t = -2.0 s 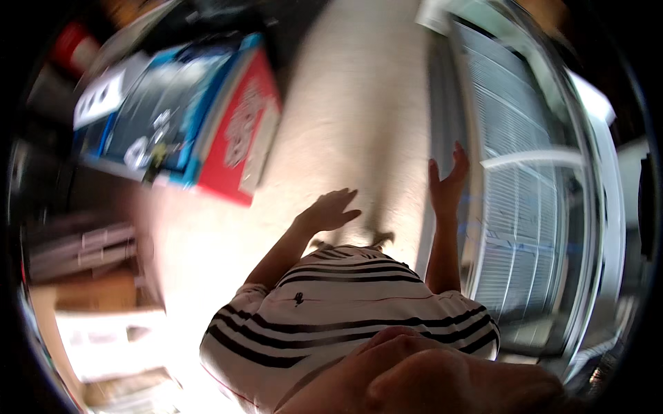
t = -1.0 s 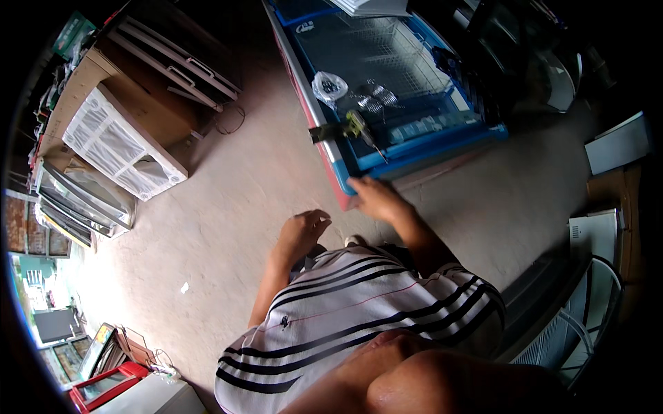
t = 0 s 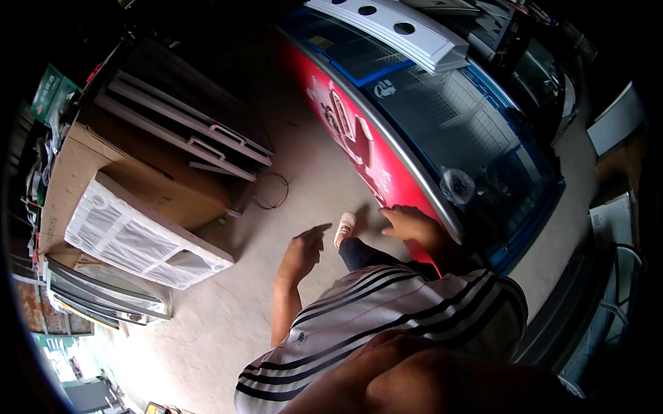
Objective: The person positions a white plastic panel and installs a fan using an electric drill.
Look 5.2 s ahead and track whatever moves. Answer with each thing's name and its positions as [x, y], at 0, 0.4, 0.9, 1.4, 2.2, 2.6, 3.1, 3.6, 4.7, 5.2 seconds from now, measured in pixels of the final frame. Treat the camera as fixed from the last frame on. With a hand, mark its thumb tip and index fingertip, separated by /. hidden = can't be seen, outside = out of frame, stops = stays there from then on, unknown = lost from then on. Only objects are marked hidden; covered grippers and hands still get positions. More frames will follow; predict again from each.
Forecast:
white plastic panel with three holes: [385, 21] [385, 21] [385, 21] [385, 21] [405, 29] outside outside [457, 21] [424, 106] [417, 118]
left hand: [323, 245]/[327, 223] [276, 164]/[265, 144] [329, 102]/[330, 91] [331, 77]/[337, 74] [319, 66]/[324, 65] [321, 67]/[325, 65] [334, 64]/[342, 63] [384, 13]/[405, 16] [316, 65]/[327, 63] [322, 62]/[331, 62]
right hand: [385, 233]/[384, 211] [325, 152]/[324, 137] [371, 114]/[376, 107] [391, 48]/[403, 37] [403, 31]/[418, 21] outside outside outside [411, 122]/[415, 121] [403, 128]/[409, 126]

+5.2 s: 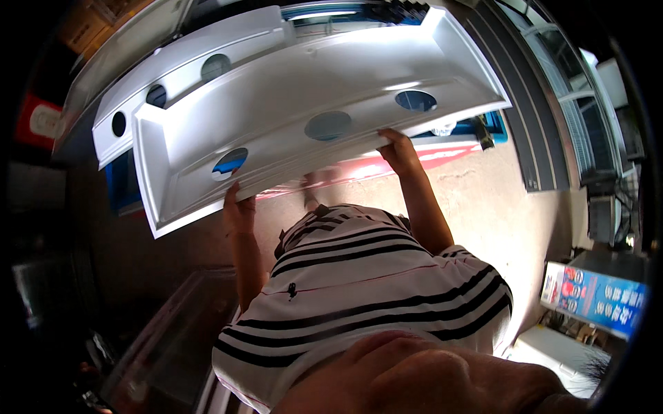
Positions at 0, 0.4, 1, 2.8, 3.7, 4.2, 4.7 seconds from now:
white plastic panel with three holes: [316, 103] [304, 96] [287, 77] [344, 77] [337, 88] [337, 97] [341, 101]
left hand: [234, 186]/[234, 172] [222, 174]/[227, 165] [242, 157]/[246, 146] [335, 138]/[335, 124] [351, 125]/[358, 121] [350, 134]/[352, 131] [343, 134]/[344, 130]
right hand: [378, 136]/[375, 127] [357, 121]/[354, 120] [353, 80]/[348, 80] [402, 95]/[394, 92] [443, 125]/[439, 118] [448, 111]/[453, 100] [436, 101]/[440, 86]

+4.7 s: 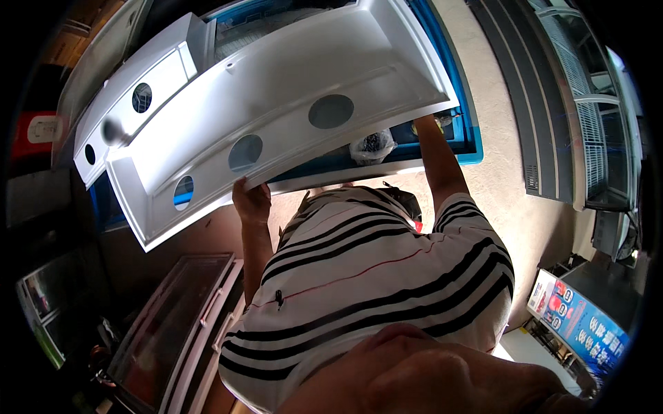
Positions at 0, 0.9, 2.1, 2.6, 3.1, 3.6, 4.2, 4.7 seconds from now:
white plastic panel with three holes: [264, 119] [254, 111] [213, 69] [221, 90] [223, 92] [216, 86] [212, 77] [217, 77]
round wire fan grille: hidden hidden [388, 96] [409, 98] [385, 68] [326, 11] [319, 5] [315, 8]
left hand: [243, 176]/[249, 167] [206, 179]/[210, 164] [176, 96]/[164, 67] [157, 84]/[154, 38] [157, 79]/[155, 33] [171, 59]/[167, 17] [187, 25]/[181, 3] outside
right hand: [396, 99]/[402, 81] [384, 123]/[391, 101] [376, 121]/[408, 72] [387, 121]/[436, 81] [359, 91]/[419, 51] [296, 34]/outside [286, 29]/outside [286, 30]/outside

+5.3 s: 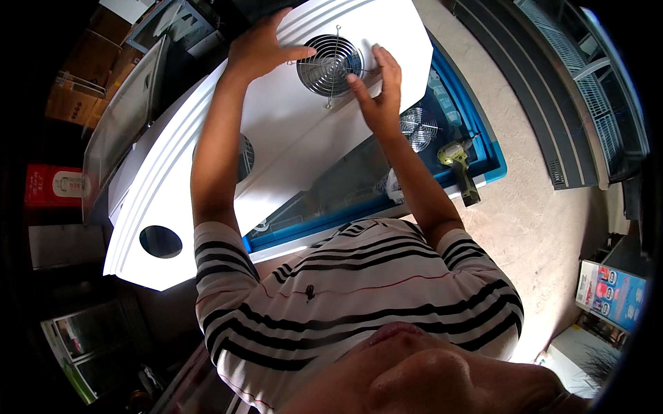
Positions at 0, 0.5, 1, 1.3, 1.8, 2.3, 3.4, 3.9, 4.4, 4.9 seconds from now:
right hand: [344, 83]/[370, 50] [349, 104]/[363, 72] [338, 112]/[350, 76] [333, 111]/[346, 74] stops

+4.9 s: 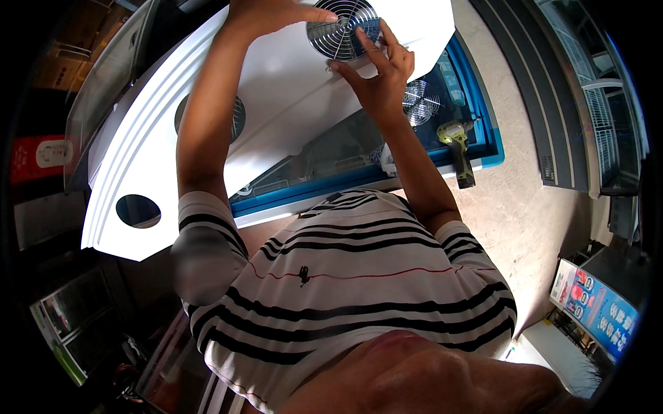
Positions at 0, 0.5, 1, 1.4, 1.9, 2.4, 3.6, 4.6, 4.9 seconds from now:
white plastic panel with three holes: [249, 112] [247, 114] [259, 110] [257, 109] [269, 112] [276, 109] [267, 112] [257, 100] [259, 104]
round wire fan grille: [343, 27] [341, 34] [340, 44] [350, 35] [349, 31] [354, 34] [350, 37] [352, 32] [360, 37]
green cordless drill: [456, 144] [456, 144] [456, 144] [456, 144] [456, 144] [456, 144] [456, 144] [468, 131] [496, 131]
small dark screw: hidden hidden hidden hidden hidden hidden hidden [500, 91] [437, 21]
left hand: [326, 14]/outside [327, 15]/outside [330, 15]/outside [332, 16]/outside [331, 13]/outside [336, 17]/outside [334, 22]/outside [334, 19]/outside [341, 24]/outside
right hand: [332, 69]/[356, 35] [423, 48]/[435, 31] [463, 116]/[469, 107] [387, 131]/[395, 131] [419, 108]/[422, 107] [488, 121]/[487, 127] [478, 115]/[480, 119] [457, 149]/[477, 135] [466, 141]/[471, 127]

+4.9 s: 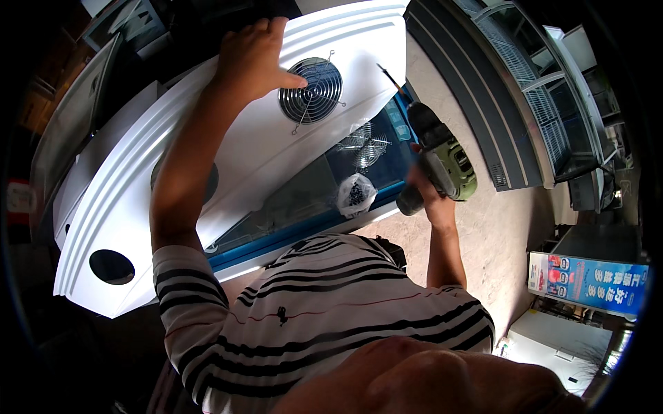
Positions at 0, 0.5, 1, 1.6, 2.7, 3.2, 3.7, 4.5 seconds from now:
green cordless drill: [439, 157] [423, 133] [426, 126] [435, 114] [430, 114] [424, 115] [430, 113] [430, 132]
small dark screw: [379, 66] [340, 59] [341, 58] [341, 59] [339, 57] [340, 57] [342, 58] [347, 62]
left hand: [294, 79]/[282, 20] [302, 82]/[291, 24] [304, 84]/[294, 27] [306, 84]/[295, 25] [305, 79]/[290, 25] [304, 81]/[296, 22] [306, 82]/[298, 22] [310, 85]/[302, 26]
right hand: [414, 171]/[416, 158] [400, 156]/[399, 127] [404, 149]/[400, 125] [413, 140]/[415, 132] [404, 136]/[407, 130] [398, 136]/[402, 131] [406, 131]/[407, 127] [401, 146]/[407, 140]

